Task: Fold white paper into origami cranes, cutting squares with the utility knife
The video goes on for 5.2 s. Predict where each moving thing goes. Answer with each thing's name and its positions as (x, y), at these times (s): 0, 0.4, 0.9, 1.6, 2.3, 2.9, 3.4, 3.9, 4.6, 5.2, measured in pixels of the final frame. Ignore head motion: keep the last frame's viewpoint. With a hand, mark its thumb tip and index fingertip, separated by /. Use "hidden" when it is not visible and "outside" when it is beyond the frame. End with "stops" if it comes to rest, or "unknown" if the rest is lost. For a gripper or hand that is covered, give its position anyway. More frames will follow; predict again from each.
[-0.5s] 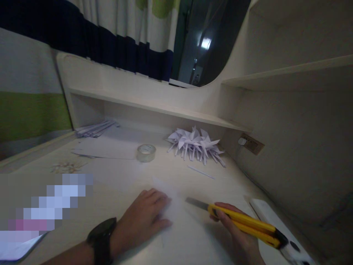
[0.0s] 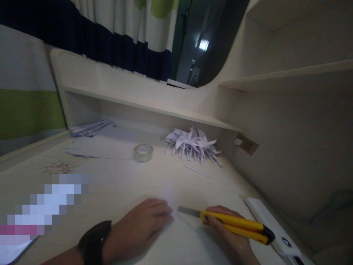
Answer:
yellow utility knife: (229, 222) (227, 226) (226, 226) (226, 227) (227, 230) (227, 230) (227, 231) (227, 231) (227, 231) (233, 225)
left hand: (164, 226)/(176, 223) (163, 228)/(179, 223) (163, 227)/(179, 224) (161, 230)/(178, 224) (163, 230)/(180, 221) (161, 233)/(180, 222) (162, 231)/(180, 220) (162, 234)/(181, 221) (163, 237)/(180, 223) (165, 231)/(180, 219)
right hand: (211, 218)/(210, 211) (208, 222)/(205, 218) (208, 224)/(205, 221) (207, 226)/(204, 221) (208, 227)/(204, 224) (208, 228)/(205, 225) unknown

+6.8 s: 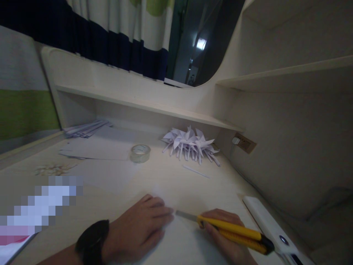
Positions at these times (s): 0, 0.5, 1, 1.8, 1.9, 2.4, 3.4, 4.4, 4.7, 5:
left hand: (167, 233)/(183, 221) (166, 235)/(183, 220) (161, 241)/(179, 218) (161, 240)/(178, 218) (162, 239)/(178, 218) (163, 243)/(180, 217) stops

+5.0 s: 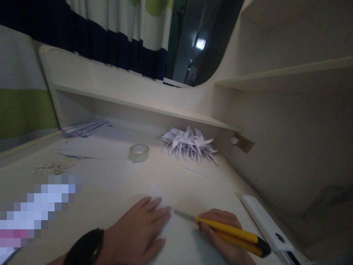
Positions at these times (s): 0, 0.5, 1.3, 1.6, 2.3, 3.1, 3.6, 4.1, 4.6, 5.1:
yellow utility knife: (224, 230) (224, 231) (224, 231) (224, 231) (225, 232) (230, 225) (234, 219) (230, 221) (225, 227) (222, 230)
folded white paper triangle: (164, 203) (164, 203) (163, 205) (163, 205) (163, 205) (166, 202) (164, 210) (156, 202) (148, 194) (147, 192)
left hand: (162, 242)/(175, 215) (162, 242)/(174, 217) (161, 245)/(174, 217) (163, 243)/(176, 217) (163, 242)/(176, 218) (154, 232)/(175, 222) (166, 217)/(167, 214) unknown
right hand: (202, 225)/(200, 223) (203, 226)/(200, 224) (202, 227)/(201, 223) (202, 226)/(199, 225) (203, 226)/(200, 224) (208, 217)/(204, 215) (212, 211)/(209, 205) (209, 212)/(206, 209) (202, 222)/(199, 223) (199, 224)/(197, 226)

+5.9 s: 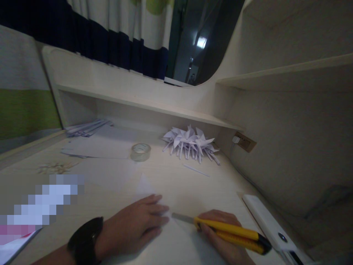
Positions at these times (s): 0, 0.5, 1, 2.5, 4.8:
folded white paper triangle: (149, 191) (149, 191) (149, 191) (147, 194) (145, 198)
left hand: (161, 230)/(175, 223) (161, 229)/(174, 224) (161, 230)/(174, 224) (160, 234)/(174, 222) (161, 239)/(173, 220)
right hand: (201, 223)/(198, 227) (201, 225)/(198, 230) (202, 228)/(199, 229) (203, 231)/(200, 226) unknown

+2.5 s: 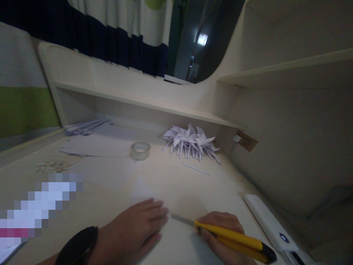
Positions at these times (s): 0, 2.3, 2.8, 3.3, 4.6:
yellow utility knife: (225, 235) hidden (223, 211) (199, 204) (204, 198)
folded white paper triangle: (146, 194) (144, 197) (150, 207) (152, 203) (148, 197)
left hand: (159, 234)/(173, 222) (160, 240)/(172, 220) (148, 225)/(158, 196) (151, 219)/(156, 209) (146, 221)/(152, 203)

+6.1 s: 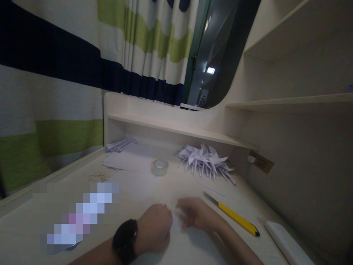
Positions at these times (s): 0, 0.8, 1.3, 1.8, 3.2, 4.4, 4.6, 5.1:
folded white paper triangle: (174, 217) (170, 219) (173, 199) (175, 197) (176, 195) (180, 201) (181, 200) (175, 195)
left hand: (165, 231)/(167, 224) (165, 212)/(164, 208) (170, 186)/(169, 189) (173, 191)/(172, 196) (173, 192)/(171, 198) (184, 219)/(184, 191) (182, 210)/(184, 193) (169, 183)/(175, 187)
right hand: (181, 229)/(176, 208) (180, 218)/(179, 204) (183, 197)/(183, 206) (183, 198)/(185, 204) (183, 199)/(182, 205) (183, 201)/(188, 210) (186, 199)/(191, 211) (190, 193)/(190, 207)

